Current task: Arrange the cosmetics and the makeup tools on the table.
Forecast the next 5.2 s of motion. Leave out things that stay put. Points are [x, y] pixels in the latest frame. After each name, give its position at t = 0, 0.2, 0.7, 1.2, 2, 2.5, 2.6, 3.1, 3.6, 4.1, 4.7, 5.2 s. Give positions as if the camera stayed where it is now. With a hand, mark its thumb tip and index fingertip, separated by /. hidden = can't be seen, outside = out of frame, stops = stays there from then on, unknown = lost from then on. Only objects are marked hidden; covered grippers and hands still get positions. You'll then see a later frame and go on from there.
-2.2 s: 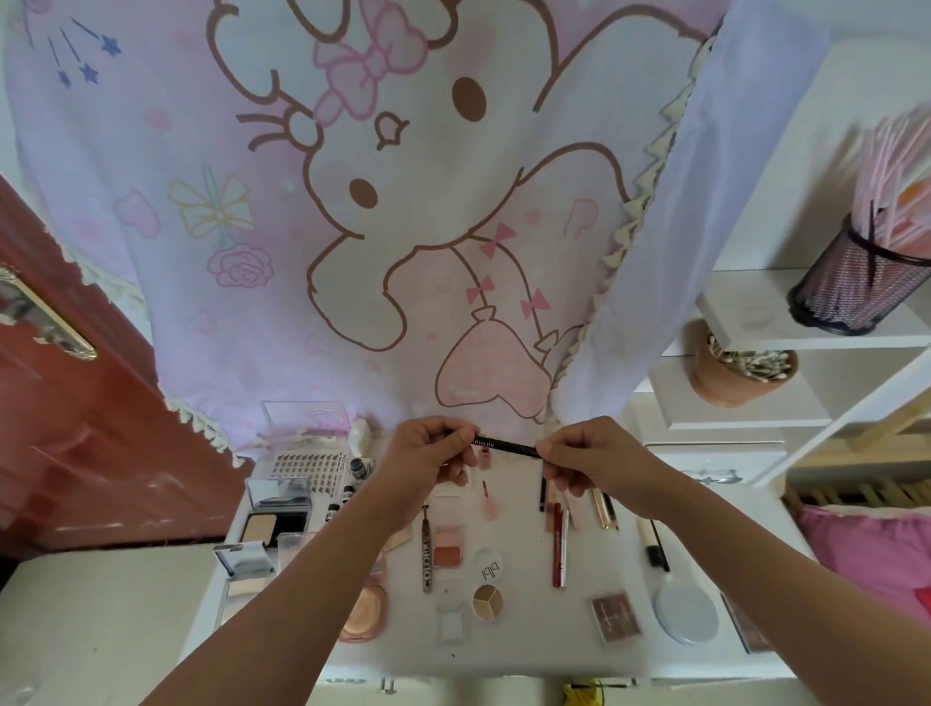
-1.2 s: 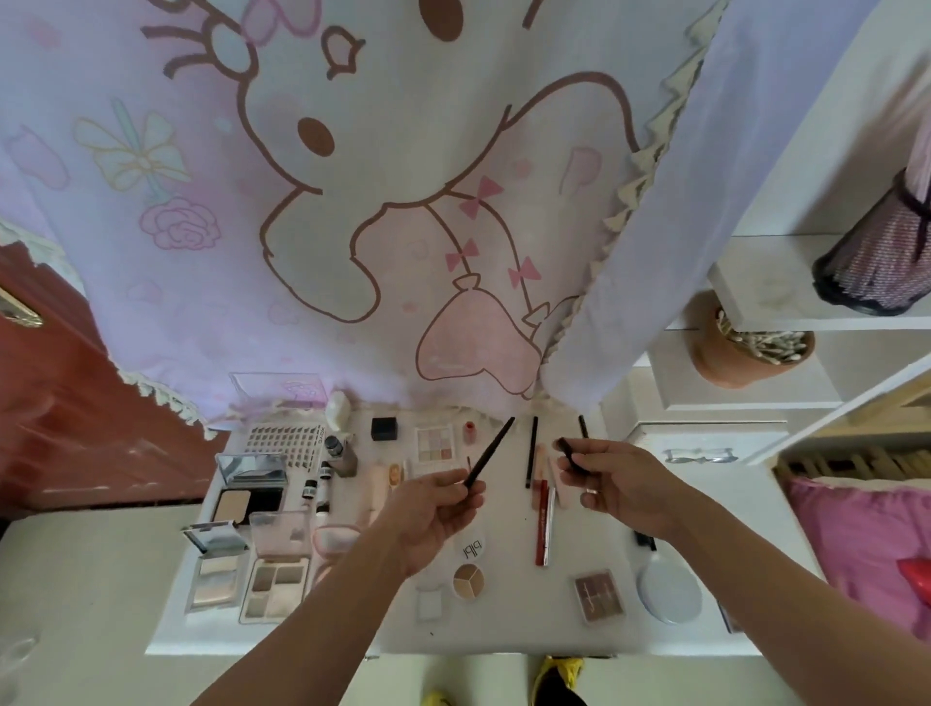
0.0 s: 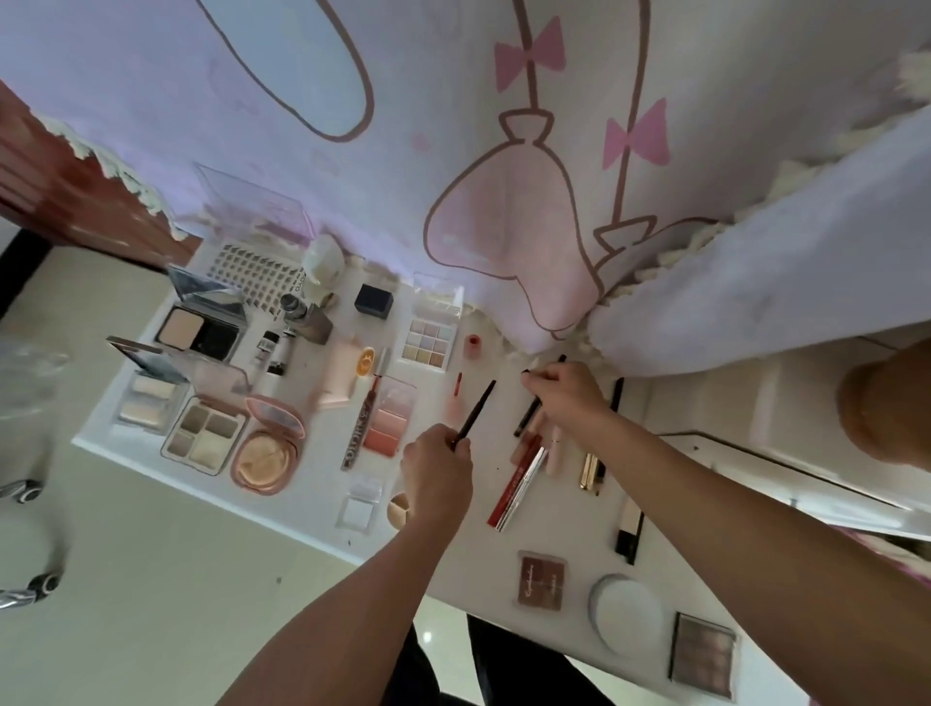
black eyebrow pencil cap: [527, 373] [521, 386] [496, 400] stops
thin black eyeliner: [531, 412] [531, 412] [531, 412] [531, 412] [539, 400] [519, 451] [513, 455] [461, 523] [458, 526] [477, 507] [493, 513] [489, 496]
left hand: [462, 435]/[460, 439] [464, 440]/[453, 456] [461, 442]/[449, 447] [460, 447]/[449, 451] [455, 449]/[444, 445] [494, 445]/[499, 435] [480, 440]/[488, 436] [438, 457]/[444, 503] [440, 456]/[445, 495] [451, 442]/[460, 474] [468, 453]/[472, 494] [455, 450]/[460, 491]
right hand: [522, 374]/[522, 390] [515, 388]/[518, 388] [496, 389]/[506, 400] [516, 387]/[523, 393] [545, 367]/[561, 373] [556, 413]/[550, 417] [555, 411]/[549, 418] [545, 442]/[533, 447] [549, 453]/[538, 448] [548, 449]/[543, 459] [554, 461]/[556, 491] [555, 463]/[550, 470]

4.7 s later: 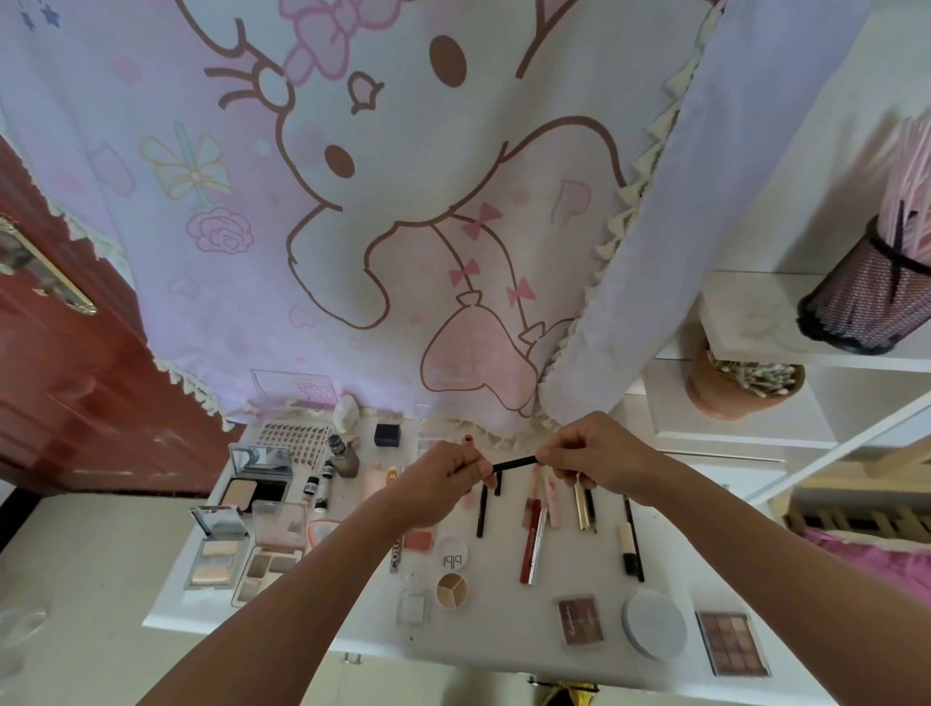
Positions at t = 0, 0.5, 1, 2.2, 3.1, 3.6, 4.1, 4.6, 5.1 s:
thin black eyeliner: [509, 464] [506, 468] [468, 454] [493, 547] [490, 563] stops
black eyeliner cap: hidden hidden [567, 447] [544, 502] [501, 541] [508, 540] stops
peach lip gloss: [531, 499] [531, 499] [531, 499] [531, 499] [531, 499] [530, 491] [529, 483] [518, 463] [515, 465]
left hand: [488, 460]/[497, 486] [480, 466]/[489, 492] [451, 475]/[460, 492] [483, 575]/[487, 568] [478, 588]/[473, 590] [483, 577]/[475, 579] [478, 566]/[470, 565] [492, 465]/[501, 466] [486, 456]/[506, 470]
right hand: [536, 454]/[543, 471] [538, 458]/[537, 466] [578, 450]/[568, 445] [535, 508]/[537, 518] [496, 535]/[510, 551] [536, 475]/[551, 485] [526, 472]/[537, 482] [529, 461]/[527, 469] [530, 457]/[527, 469]

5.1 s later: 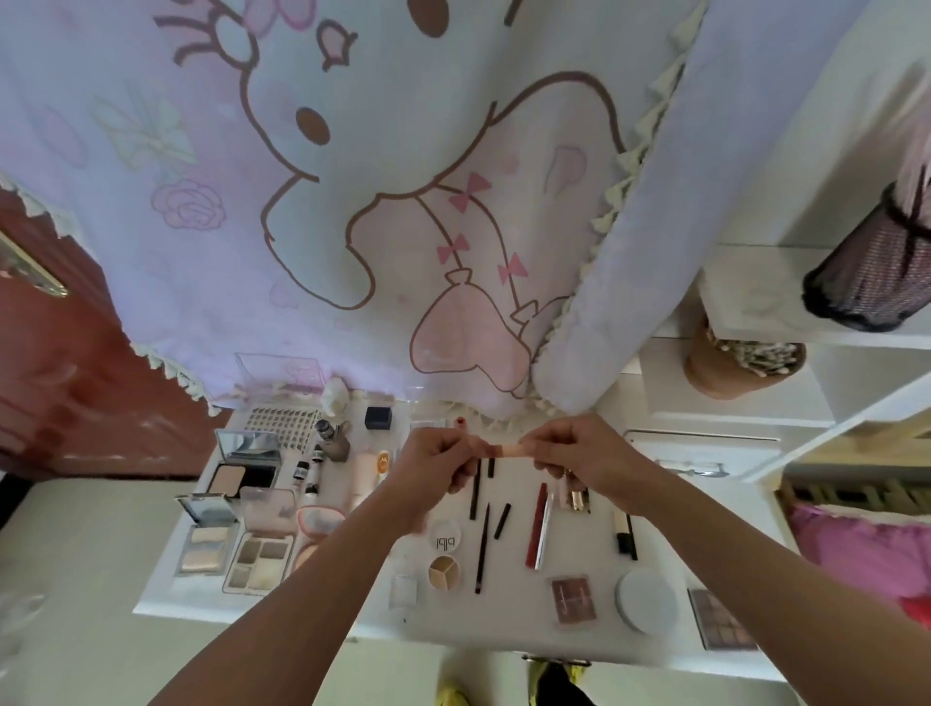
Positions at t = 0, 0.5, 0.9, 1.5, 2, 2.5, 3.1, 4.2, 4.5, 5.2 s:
peach lip gloss: [508, 450] [500, 451] [500, 448] [509, 449] [517, 451] [520, 461] [535, 482] [518, 481] stops
left hand: [478, 440]/[498, 455] [467, 436]/[483, 452] [463, 427]/[477, 438] [479, 425]/[487, 436] [481, 419]/[488, 435] [491, 418]/[493, 431] [482, 454]/[482, 466] [495, 517]/[488, 526] [518, 502]/[504, 515] [512, 515]/[503, 525]
right hand: [524, 441]/[521, 453] [518, 437]/[515, 470] [523, 443]/[516, 467] [533, 470]/[524, 459] [539, 479]/[533, 461] [540, 495]/[538, 477] [538, 509]/[542, 508] [513, 437]/[529, 445] [509, 443]/[520, 452] [518, 450]/[535, 457]

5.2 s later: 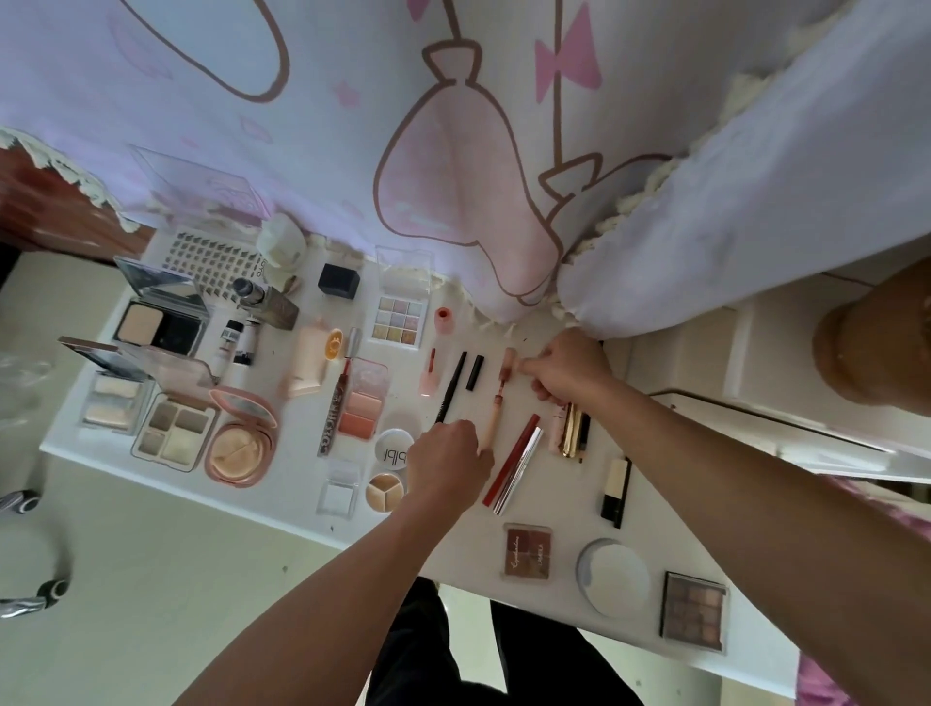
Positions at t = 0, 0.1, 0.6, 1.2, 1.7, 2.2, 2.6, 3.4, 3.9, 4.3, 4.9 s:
red eyeliner pen: [511, 460] [511, 460] [514, 460] [506, 446] [483, 432] [447, 460] [428, 466] [371, 433] [418, 475] [455, 503] [463, 509]
red eyeliner cap: hidden hidden hidden hidden hidden hidden hidden [562, 443] [537, 467] [538, 485] [530, 459]
left hand: [484, 445]/[470, 452] [482, 456]/[470, 457] [464, 486]/[452, 480] [467, 471]/[455, 472] [440, 434]/[452, 448] [399, 450]/[421, 477] [384, 452]/[399, 478] [341, 422]/[367, 454] [402, 493]/[404, 497] [447, 519]/[447, 525] [458, 527]/[452, 521]
right hand: [514, 365]/[535, 380] [527, 395]/[547, 408] [536, 403]/[554, 410] [536, 397]/[547, 423] [506, 409]/[514, 425] [482, 431]/[484, 457] [469, 455]/[466, 459] [570, 436]/[554, 419] [546, 459]/[535, 458] [543, 483]/[532, 479] [534, 464]/[527, 454]

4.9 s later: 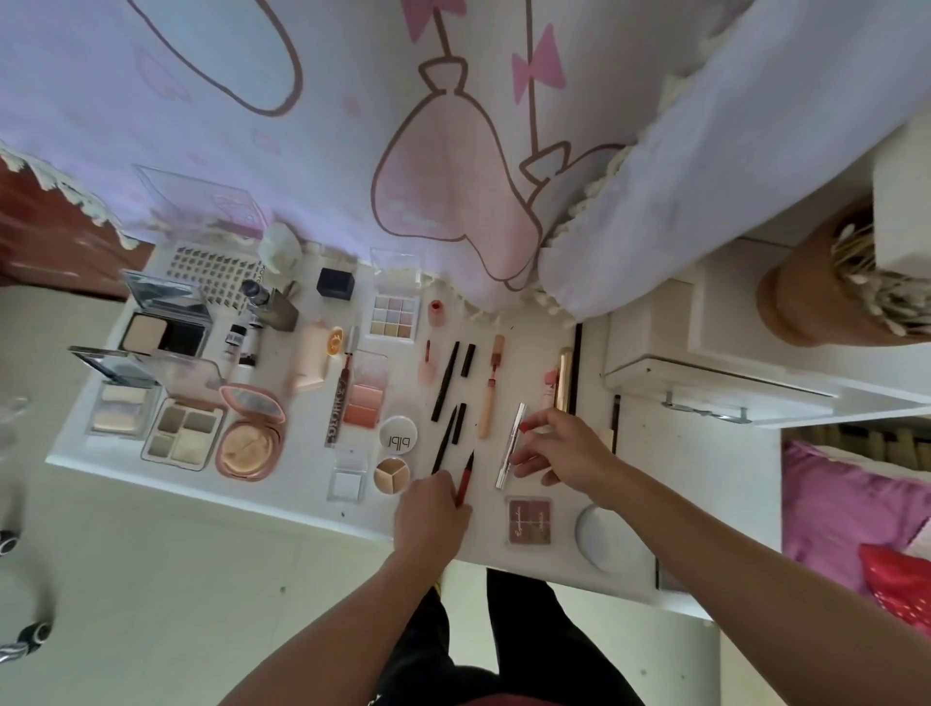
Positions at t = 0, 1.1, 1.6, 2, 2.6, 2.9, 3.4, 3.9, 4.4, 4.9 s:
red eyeliner pen: [464, 485] [456, 497] [458, 496] [454, 510] stops
red eyeliner cap: [522, 428] [474, 482] [469, 489] stops
silver mascara: [511, 445] [511, 445] [510, 445] [517, 441] [505, 397] [502, 400] [477, 399] [475, 401] [486, 410] [476, 407]
left hand: [460, 502]/[454, 498] [441, 533]/[443, 521] [447, 523]/[444, 508] [429, 505]/[424, 493] [456, 405]/[465, 411] [468, 397]/[475, 419] [433, 378]/[447, 416] [436, 381]/[448, 414] [438, 390]/[452, 424] [419, 392]/[435, 423]
right hand: [526, 434]/[519, 428] [483, 470]/[483, 471] [517, 430]/[530, 443] [513, 429]/[529, 449] [510, 397]/[503, 396] [528, 376]/[520, 395] [507, 373]/[501, 395] [515, 381]/[513, 397] [514, 414]/[516, 398] [522, 407]/[522, 391]

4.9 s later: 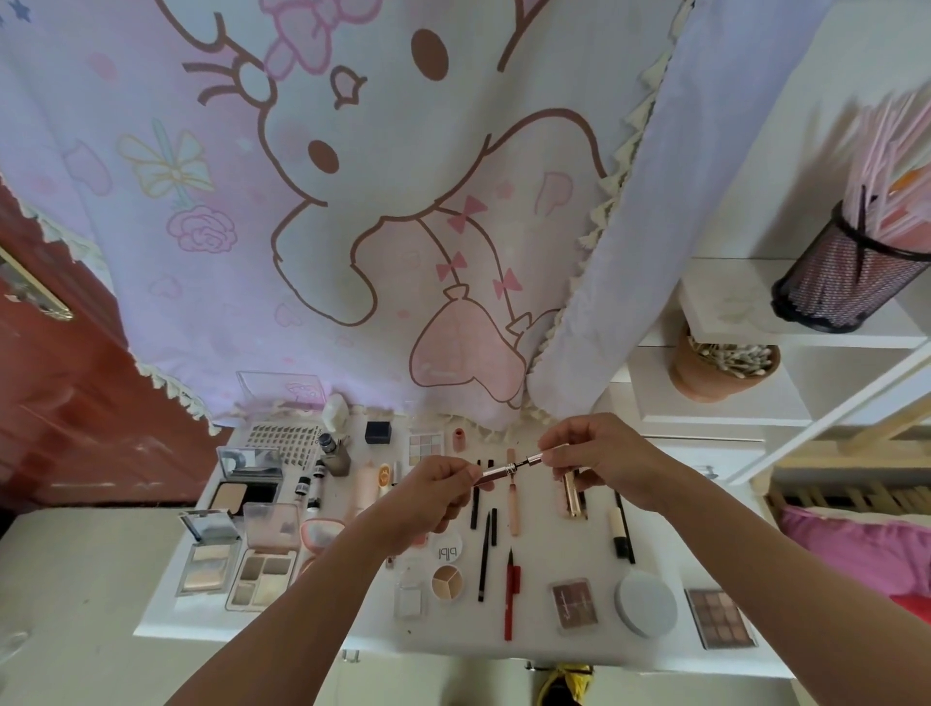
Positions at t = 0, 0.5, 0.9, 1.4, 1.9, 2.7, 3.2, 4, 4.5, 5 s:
silver mascara: [515, 466] [540, 476] [549, 484] [537, 480] [531, 486] [529, 497] stops
pink lip tint tube: [561, 496] [561, 496] [561, 496] [561, 496] [561, 496] [563, 494] [545, 475] [520, 426] [526, 442] [516, 449]
left hand: [476, 467]/[489, 491] [507, 501]/[514, 506] [535, 520]/[532, 517] [532, 508]/[531, 518] [533, 509]/[527, 513] [520, 519]/[511, 518] [522, 505]/[512, 501] [499, 430]/[510, 442] [501, 441]/[513, 455] [492, 443]/[503, 463]
right hand: [543, 462]/[541, 452] [568, 454]/[563, 451] [562, 454]/[562, 446] [534, 453]/[540, 450] [516, 458]/[531, 458] [554, 469]/[569, 464] [546, 452]/[550, 463] [543, 416]/[536, 422] [548, 436]/[542, 436] [531, 446]/[526, 445]

